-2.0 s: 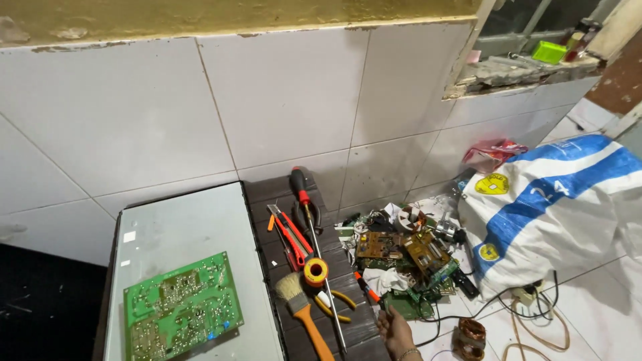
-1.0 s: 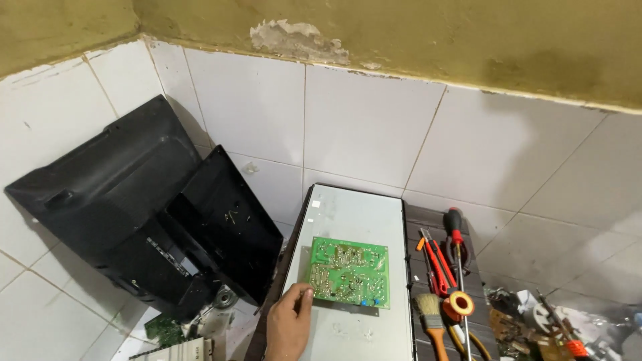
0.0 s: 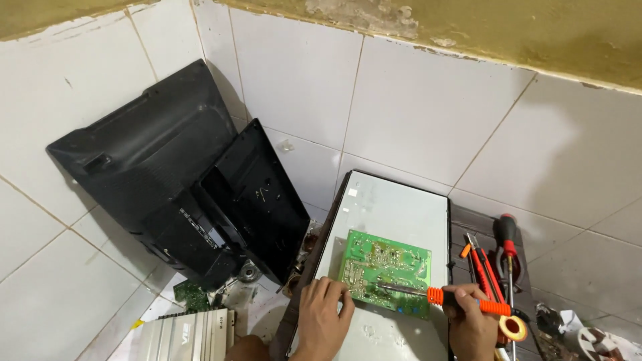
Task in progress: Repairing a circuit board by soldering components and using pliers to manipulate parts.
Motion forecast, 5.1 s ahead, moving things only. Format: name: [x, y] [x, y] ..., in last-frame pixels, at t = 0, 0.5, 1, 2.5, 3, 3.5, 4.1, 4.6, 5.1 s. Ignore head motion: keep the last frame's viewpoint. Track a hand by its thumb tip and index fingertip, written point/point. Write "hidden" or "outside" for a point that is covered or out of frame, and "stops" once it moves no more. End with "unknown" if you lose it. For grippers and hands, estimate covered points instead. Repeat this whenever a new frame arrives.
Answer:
orange soldering iron: [441, 297] [431, 300] [429, 301] [427, 303] [427, 311] [426, 312] [426, 316] [422, 312] [421, 311]
right hand: [458, 294]/[445, 296] [447, 293]/[436, 301] [444, 294]/[435, 301] [443, 299]/[431, 300] [440, 317]/[431, 311] [438, 318]/[431, 317] [433, 317]/[429, 321] [434, 313]/[426, 310] [432, 313]/[426, 308]

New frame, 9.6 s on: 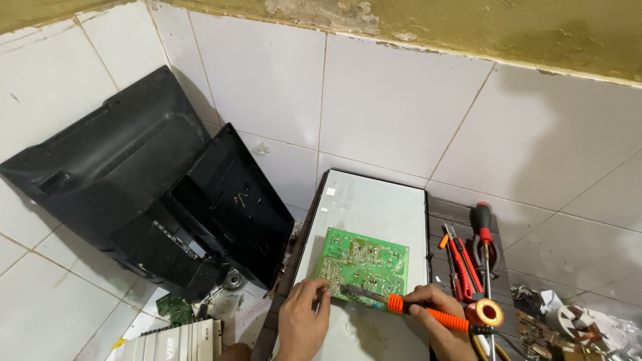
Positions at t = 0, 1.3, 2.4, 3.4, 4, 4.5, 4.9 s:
left hand: [327, 294]/[328, 285] [321, 292]/[314, 275] stops

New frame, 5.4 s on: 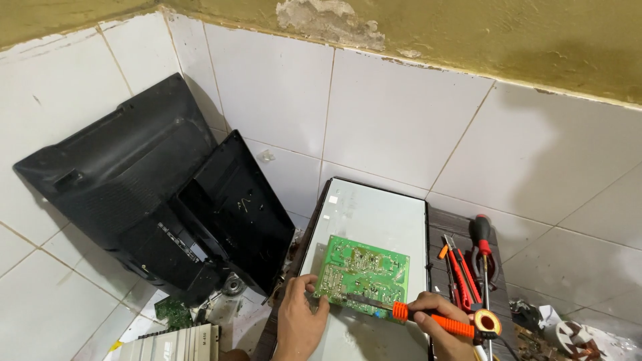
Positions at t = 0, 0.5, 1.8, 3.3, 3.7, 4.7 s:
orange soldering iron: [406, 313] [403, 312] [398, 295] [416, 284] stops
left hand: [325, 298]/[316, 281] [325, 298]/[318, 284] [337, 302]/[336, 302] [333, 303]/[333, 307] [333, 303]/[333, 306] [339, 304]/[339, 301]
right hand: [414, 313]/[409, 310] [412, 313]/[407, 313] [398, 314]/[394, 296] [428, 272]/[420, 279] stops

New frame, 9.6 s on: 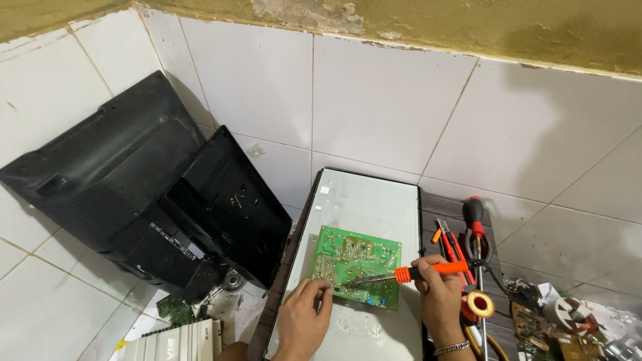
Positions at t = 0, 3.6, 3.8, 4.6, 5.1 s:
orange soldering iron: [408, 274] hidden [437, 311] [407, 239] [407, 238]
small orange-handled screwdriver: [436, 236] [320, 231] [269, 293] [323, 298] [334, 278]
left hand: [327, 291]/[330, 290] [314, 245]/[320, 233] [267, 306]/[280, 302] [327, 305]/[330, 299] [339, 282]/[339, 287]

